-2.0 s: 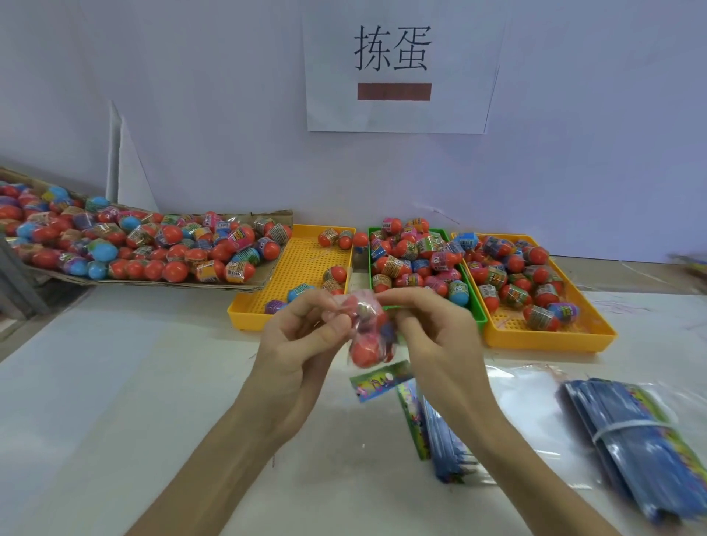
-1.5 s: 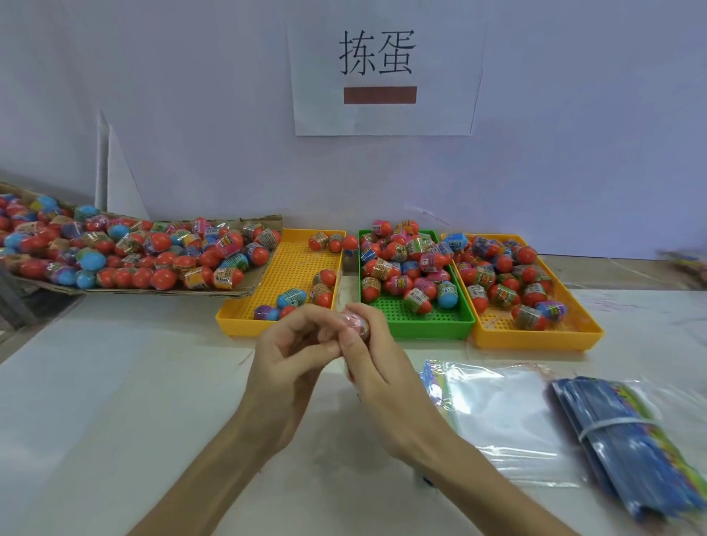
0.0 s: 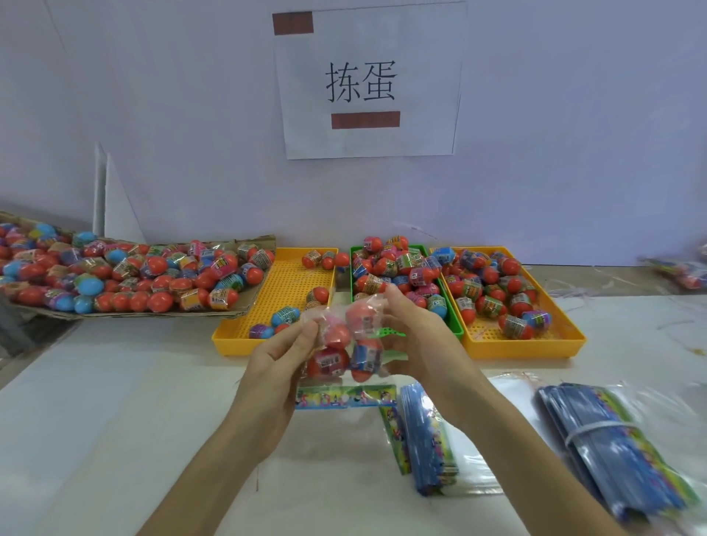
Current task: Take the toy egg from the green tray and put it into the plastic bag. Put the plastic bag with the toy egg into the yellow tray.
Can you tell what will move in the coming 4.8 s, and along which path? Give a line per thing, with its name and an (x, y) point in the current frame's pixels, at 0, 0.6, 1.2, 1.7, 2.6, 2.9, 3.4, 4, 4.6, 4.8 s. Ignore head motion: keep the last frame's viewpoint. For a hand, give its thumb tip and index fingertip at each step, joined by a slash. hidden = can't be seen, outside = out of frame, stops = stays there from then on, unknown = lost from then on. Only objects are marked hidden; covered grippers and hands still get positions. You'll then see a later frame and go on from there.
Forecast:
clear bag filled with red and pink toy eggs: (347, 351) (357, 352) (415, 350) hidden hidden hidden hidden hidden hidden hidden
clear plastic bag with colorful header: hidden hidden hidden hidden (474, 405) (412, 378) (392, 393) (339, 340) (313, 335) (327, 335)
clear plastic bag with colorful header: hidden hidden hidden hidden (475, 411) (414, 382) (398, 402) (425, 397) (447, 402) (448, 399)
left hand: (316, 321)/(337, 314) (325, 343)/(337, 315) (285, 322)/(306, 329) (290, 323)/(312, 329) (308, 335)/(323, 334) (359, 351)/(346, 325) (345, 365)/(353, 371) (306, 334)/(316, 334) (277, 319)/(287, 310) (284, 322)/(295, 312)
right hand: (377, 286)/(348, 312) (366, 308)/(329, 325) (433, 289)/(420, 285) (475, 274)/(461, 273) (437, 363)/(443, 365) (381, 339)/(391, 346) (374, 355)/(372, 350) (462, 367)/(417, 366) (423, 356)/(412, 362) (397, 346)/(400, 297)

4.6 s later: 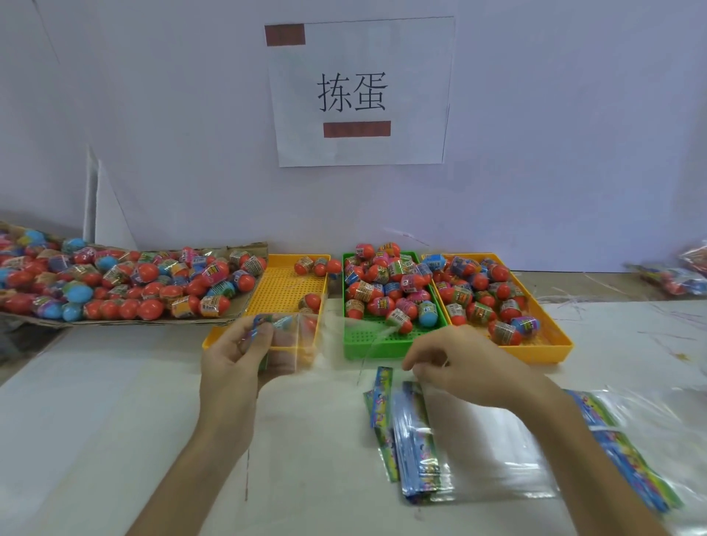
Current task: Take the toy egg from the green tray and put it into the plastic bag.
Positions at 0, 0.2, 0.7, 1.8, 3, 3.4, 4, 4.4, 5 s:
clear plastic bag with colorful header: (304, 343) (318, 342) (329, 329) (347, 351) (356, 456) (344, 437) (349, 443) (338, 429) (327, 420)
red toy egg with printed wrapper: (399, 320) (399, 320) (399, 320) (399, 320) (399, 320) (399, 320) (399, 320) (394, 320) (353, 334)
left hand: (268, 326)/(278, 318) (274, 329)/(286, 319) (266, 317)/(282, 328) (363, 387)/(351, 333) (372, 438)/(376, 432) (354, 390)/(344, 384) (370, 418)/(377, 407) (367, 403)/(376, 384) (355, 387)/(361, 365)
right hand: (413, 362)/(402, 368) (387, 353)/(391, 304) (382, 321)/(373, 341) (373, 351)/(382, 355) (372, 392)/(358, 379) (365, 364)/(369, 369) (363, 350)/(365, 361) (388, 318)/(394, 305) (357, 338)/(357, 319)

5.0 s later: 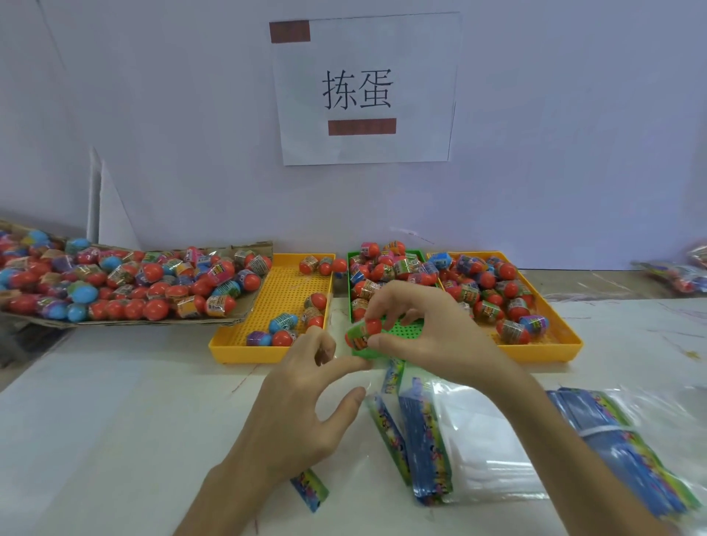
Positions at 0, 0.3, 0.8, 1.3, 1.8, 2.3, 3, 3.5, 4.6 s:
clear plastic bag with colorful header: (337, 420) (340, 415) (345, 404) (349, 403) (345, 406) (333, 400) (322, 386) (336, 390) (324, 383)
red toy egg with printed wrapper: (362, 334) (361, 347) (362, 378) (365, 375) (361, 380) (352, 387) (328, 399) (346, 396) (329, 393)
red toy egg with printed wrapper: (466, 315) (466, 315) (467, 315) (468, 315) (388, 307) (363, 355) (356, 374) (362, 363) (359, 366)
red toy egg with printed wrapper: (489, 313) (489, 313) (489, 313) (489, 313) (489, 313) (489, 313) (489, 313) hidden (344, 344)
left hand: (364, 386)/(369, 364) (370, 392)/(377, 364) (369, 390)/(382, 340) (358, 373)/(370, 335) (353, 369)/(359, 359) (355, 376)/(351, 374) (343, 375)/(341, 371) (349, 374)/(345, 372) (351, 377)/(351, 378)
right hand: (366, 337)/(366, 318) (362, 335)/(353, 329) (447, 291)/(437, 287) (472, 311)/(460, 296) (400, 302)/(387, 290) (367, 335)/(353, 337) (361, 348)/(357, 352) (458, 309)/(448, 295) (358, 340)/(340, 323)

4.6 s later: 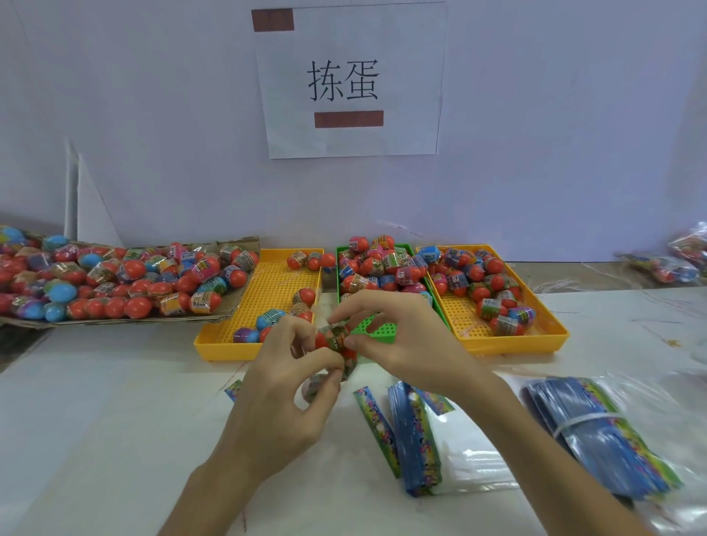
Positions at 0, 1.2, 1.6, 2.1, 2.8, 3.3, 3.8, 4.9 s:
clear plastic bag with colorful header: (312, 378) (323, 369) (321, 367) (316, 367) (321, 393) (327, 390) (343, 377) (321, 341)
red toy egg with printed wrapper: (316, 388) (315, 390) (318, 384) (323, 382) (311, 396) (317, 398) (336, 386) hidden
red toy egg with printed wrapper: (347, 360) (349, 360) (347, 352) (344, 356) (337, 401) (339, 409) (358, 393) (337, 366)
red toy egg with printed wrapper: (331, 338) (323, 356) (321, 348) hidden hidden hidden (355, 361) (335, 330)
red toy egg with printed wrapper: (492, 309) (477, 306) (357, 296) (334, 319) (317, 331) (325, 340) (333, 335) (299, 329)
left hand: (339, 372)/(340, 373) (340, 369)/(341, 366) (340, 364)/(341, 354) (332, 356)/(333, 331) (339, 355)/(329, 342) (338, 357)/(334, 342) (349, 357)/(342, 304) (325, 349)/(329, 331)
right hand: (346, 335)/(327, 318) (471, 316)/(464, 289) (360, 302)/(364, 279) (328, 315)/(333, 300) (314, 335)/(329, 320) (319, 323)/(333, 324) (335, 322)/(338, 316) (330, 336)/(319, 316)

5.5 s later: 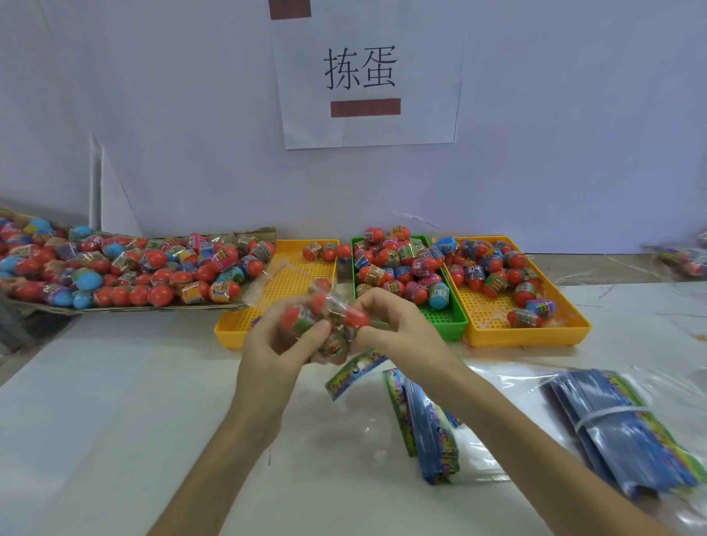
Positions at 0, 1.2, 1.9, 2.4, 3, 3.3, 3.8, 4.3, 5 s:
clear plastic bag with colorful header: (323, 326) (299, 319) (336, 357) (341, 335) (338, 317) (326, 319) (351, 341) (340, 378) (342, 381)
red toy egg with printed wrapper: hidden (308, 360) (327, 392) (323, 362) (327, 366) (329, 368) (333, 371) (321, 401) (325, 404)
red toy egg with printed wrapper: (336, 346) hidden hidden (360, 359) (364, 361) (366, 361) (369, 363) (357, 404) (360, 407)
red toy egg with printed wrapper: hidden hidden hidden (347, 326) (341, 309) (345, 320) (350, 338) (349, 373) (355, 375)
red toy egg with printed wrapper: (298, 320) (275, 318) (311, 343) (321, 313) (315, 309) (305, 314) (322, 327) (322, 362) (330, 367)
left hand: (336, 321)/(324, 305) (317, 324)/(308, 299) (366, 371)/(340, 314) (337, 321)/(335, 305) (337, 348)/(336, 317) (343, 343)/(334, 313) (346, 320)/(338, 311) (304, 310)/(327, 312) (316, 318)/(329, 312)
right hand: (349, 346)/(348, 327) (322, 351)/(321, 382) (345, 315)/(348, 320) (364, 294)/(362, 298) (338, 318)/(339, 310) (347, 313)/(336, 299) (364, 299)/(348, 297) (363, 295)/(353, 299) (355, 307)/(355, 299)

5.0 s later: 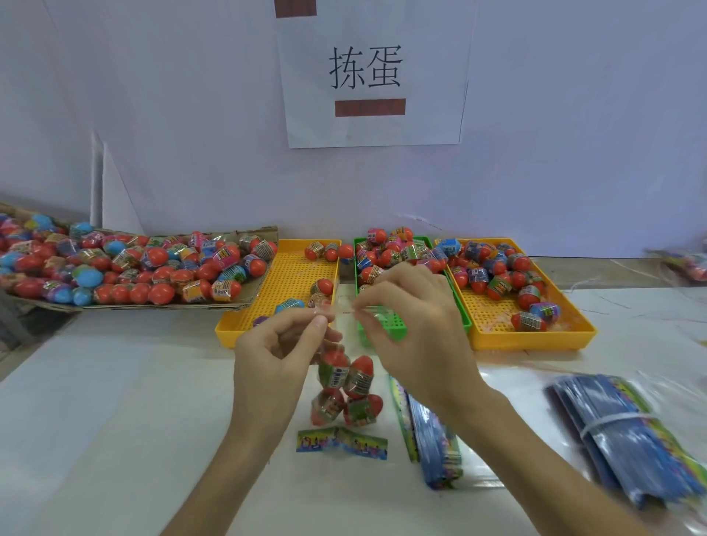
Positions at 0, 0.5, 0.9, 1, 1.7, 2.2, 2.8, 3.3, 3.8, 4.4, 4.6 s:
clear plastic bag with colorful header: (345, 384) (349, 396) (352, 404) (353, 405) (345, 417) (345, 422) (346, 421) (326, 380) (291, 368) (304, 377) (305, 381)
red toy egg with printed wrapper: (327, 407) (331, 417) (336, 427) (334, 429) (325, 437) (326, 441) (327, 436) (307, 396) (273, 386) (286, 391) (289, 394)
red toy egg with printed wrapper: (362, 410) (368, 420) (372, 427) (372, 428) (363, 438) (364, 441) (366, 443) (341, 402) (301, 393) (310, 403) (313, 406)
red toy egg with printed wrapper: (358, 377) (364, 386) (369, 392) (368, 392) (360, 400) (363, 404) (368, 404) (344, 371) (298, 361) (312, 370) (314, 372)
red toy egg with printed wrapper: (333, 369) (340, 380) (346, 384) (347, 384) (344, 394) (347, 397) (348, 394) (315, 364) (271, 351) (288, 357) (290, 358)
thin clear adhesive backing strip: hidden hidden hidden hidden hidden hidden (354, 338) (385, 287) (427, 266) hidden hidden
left hand: (319, 319)/(332, 313) (333, 329)/(347, 315) (337, 338)/(352, 318) (339, 339)/(354, 322) (343, 342)/(351, 337) (346, 346)/(359, 336) (350, 342)/(360, 339) (300, 304)/(312, 317) (236, 297)/(255, 305) (263, 295)/(279, 303) (267, 299)/(282, 308)
right hand: (359, 308)/(359, 301) (343, 322)/(339, 316) (344, 329)/(342, 317) (345, 329)/(342, 319) (349, 333)/(343, 335) (354, 331)/(356, 334) (358, 325)/(358, 328) (408, 268)/(405, 278) (437, 256)/(435, 261) (638, 267)/(625, 270) (553, 231)/(543, 247)

